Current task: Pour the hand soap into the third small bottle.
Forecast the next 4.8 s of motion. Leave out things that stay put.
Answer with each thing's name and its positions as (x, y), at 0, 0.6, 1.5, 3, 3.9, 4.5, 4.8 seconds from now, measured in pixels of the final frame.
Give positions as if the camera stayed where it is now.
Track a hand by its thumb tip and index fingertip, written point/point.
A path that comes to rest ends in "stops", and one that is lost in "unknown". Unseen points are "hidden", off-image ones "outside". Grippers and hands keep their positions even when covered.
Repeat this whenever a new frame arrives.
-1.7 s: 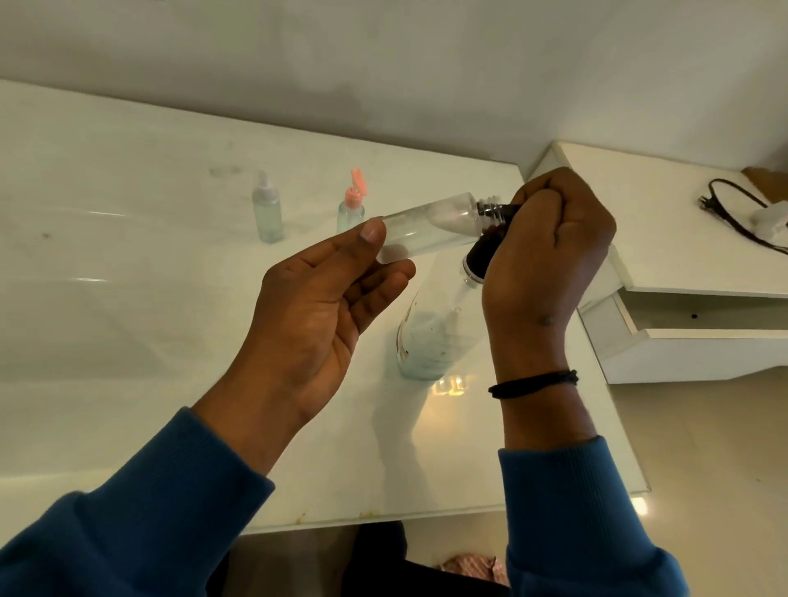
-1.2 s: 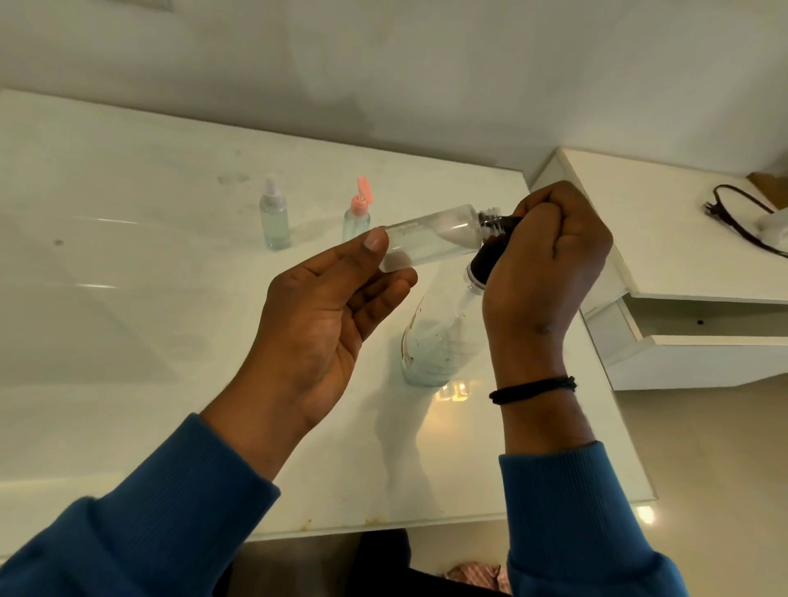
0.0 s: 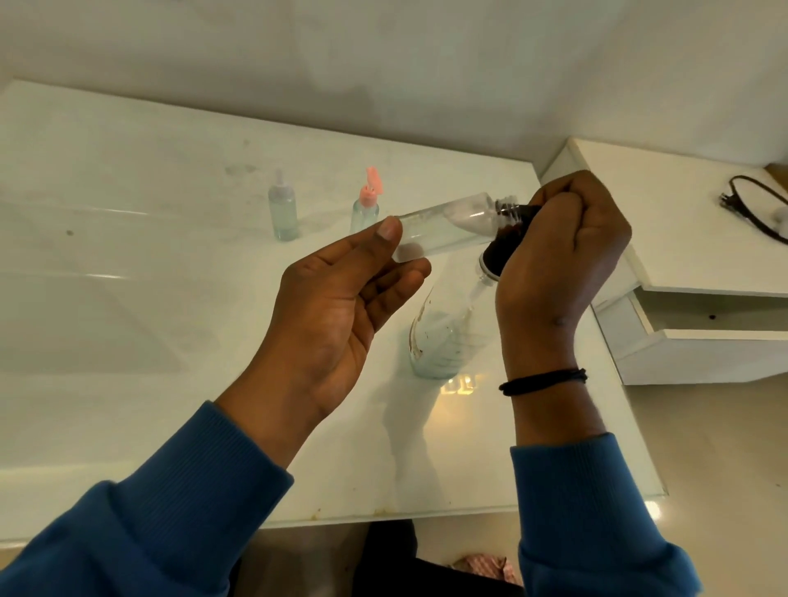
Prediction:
right hand: (552, 218)/(528, 214) (552, 210)/(539, 210) (547, 216)/(530, 190) (539, 222)/(515, 198) (546, 215)/(527, 199) stops

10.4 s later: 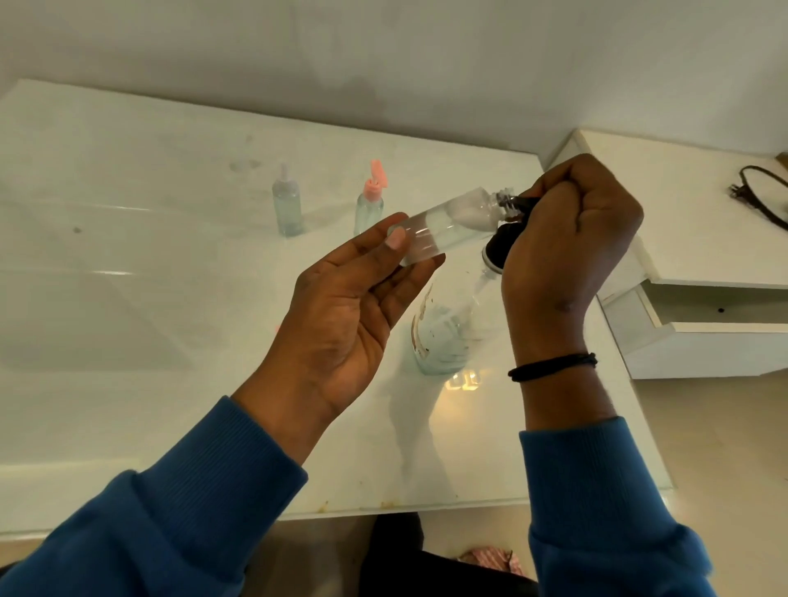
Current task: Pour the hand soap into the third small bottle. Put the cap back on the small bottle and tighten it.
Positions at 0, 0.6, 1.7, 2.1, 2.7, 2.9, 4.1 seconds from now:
small clear plastic bottle: (452, 224) (453, 226) (451, 224) (453, 226) (448, 229) (450, 231) (422, 195)
left hand: (395, 235)/(407, 219) (397, 237)/(412, 226) (395, 237)/(414, 228) (397, 236)/(416, 228) (401, 246)/(426, 243) (401, 251)/(426, 245) (376, 224)/(408, 222)
right hand: (551, 209)/(521, 205) (553, 204)/(523, 200) (556, 201)/(529, 200) (555, 200)/(528, 195) (565, 193)/(529, 193) (565, 193)/(529, 193) (598, 93)/(553, 122)

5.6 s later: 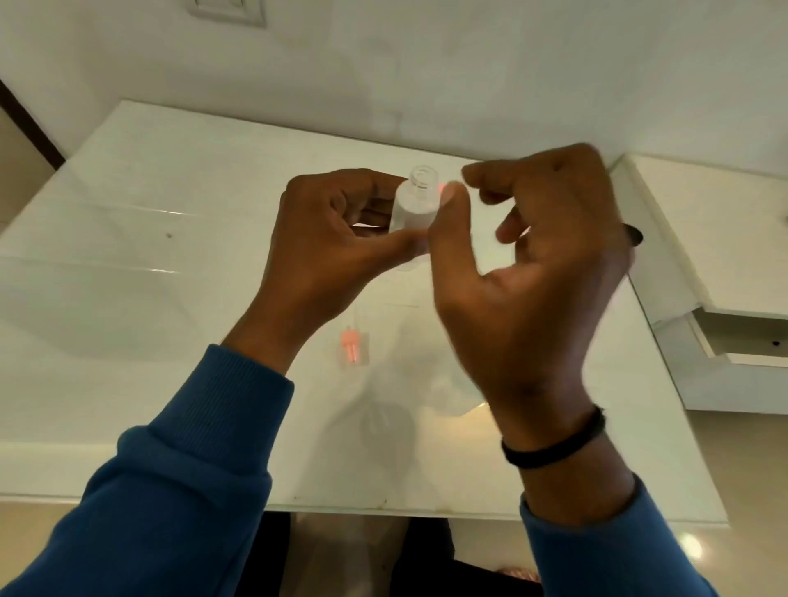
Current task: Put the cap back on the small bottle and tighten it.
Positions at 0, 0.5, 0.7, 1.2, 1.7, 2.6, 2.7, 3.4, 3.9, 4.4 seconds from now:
small clear plastic bottle: (415, 213) (339, 224) (343, 233) (360, 235) (362, 135) hidden hidden hidden hidden hidden
pink spray cap with tube: (351, 346) (351, 346) (348, 358) (363, 303) (438, 149) hidden hidden hidden hidden hidden
left hand: (438, 226)/(413, 192) (359, 234)/(342, 205) (362, 244)/(346, 217) (377, 245)/(365, 221) (386, 143)/(378, 115) unknown
right hand: (464, 181)/(475, 185) (366, 356)/(326, 335) (370, 355)/(336, 341) (367, 316)/(367, 299) (421, 184)/(426, 167) unknown

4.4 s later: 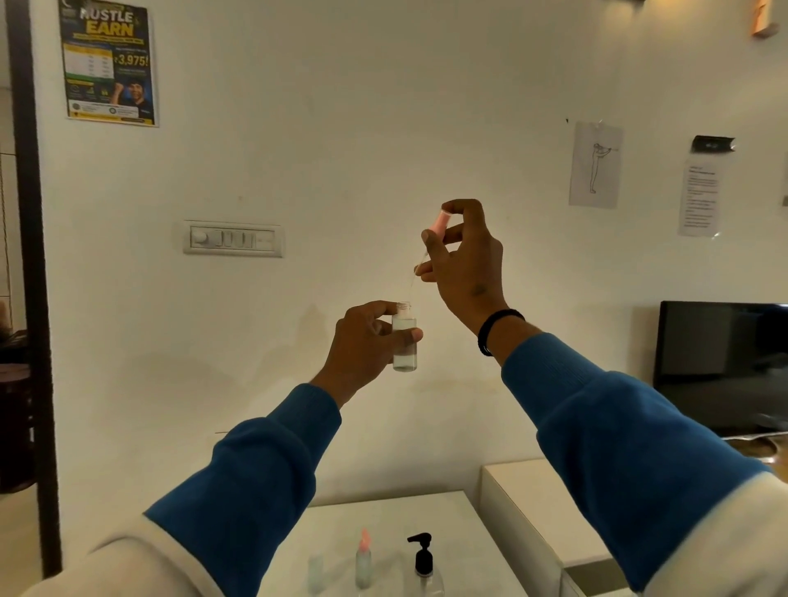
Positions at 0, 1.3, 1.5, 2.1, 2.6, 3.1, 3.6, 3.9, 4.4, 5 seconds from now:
small clear plastic bottle: (405, 338) (401, 340) (403, 341) (411, 343) (407, 345) (407, 352) (409, 356) (409, 353) stops
pink spray cap with tube: (440, 227) (402, 291) (405, 292) (415, 293) (408, 298) (411, 303) (414, 306) (412, 305) stops
left hand: (418, 330)/(401, 310) (410, 327)/(395, 310) (414, 329)/(396, 311) (425, 329)/(405, 313) (424, 333)/(402, 316) (423, 337)/(401, 322) (419, 342)/(403, 329) (422, 339)/(405, 325) (421, 339)/(403, 323) (418, 339)/(400, 321)
right hand: (429, 230)/(446, 209) (397, 298)/(400, 278) (403, 298)/(405, 280) (405, 300)/(415, 285) (415, 304)/(407, 282) (410, 307)/(409, 293) (400, 309)/(412, 298) (412, 312)/(412, 296) stops

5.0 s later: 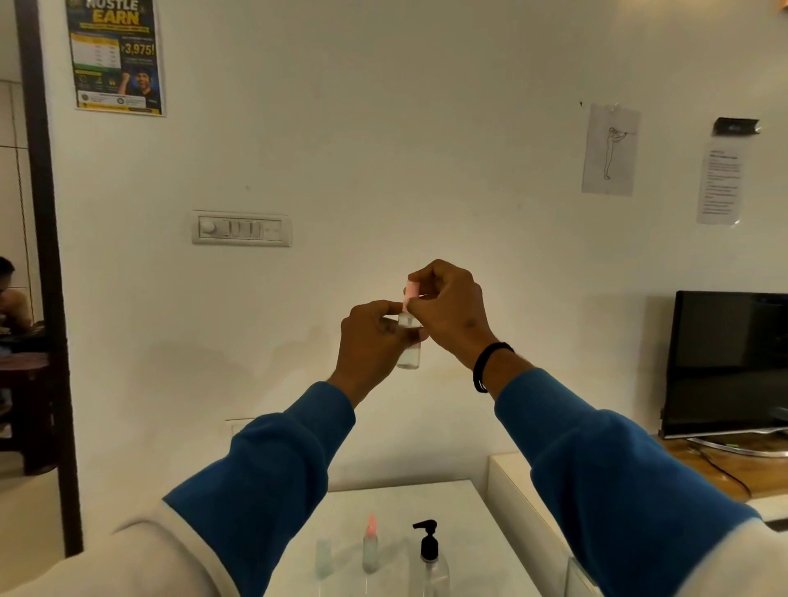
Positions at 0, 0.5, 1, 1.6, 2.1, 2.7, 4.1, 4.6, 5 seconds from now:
small clear plastic bottle: (409, 340) (410, 343) (410, 346) (408, 345) (406, 348) (405, 350) stops
pink spray cap with tube: (411, 294) (414, 295) (413, 297) (409, 297) (406, 302) (405, 304) (398, 308) (395, 309) (404, 308)
left hand: (422, 327)/(404, 309) (424, 327)/(406, 314) (421, 330)/(405, 314) (419, 331)/(401, 315) (421, 336)/(401, 319) (418, 338)/(400, 323) (410, 338)/(400, 333) (408, 337)/(403, 332) (411, 336)/(406, 329)
right hand: (411, 303)/(411, 283) (399, 302)/(413, 283) (411, 308)/(410, 287) (407, 305)/(407, 286) (408, 316)/(405, 293) (401, 315)/(405, 293) (394, 318)/(397, 298) (392, 322)/(389, 293) (399, 313)/(401, 292)

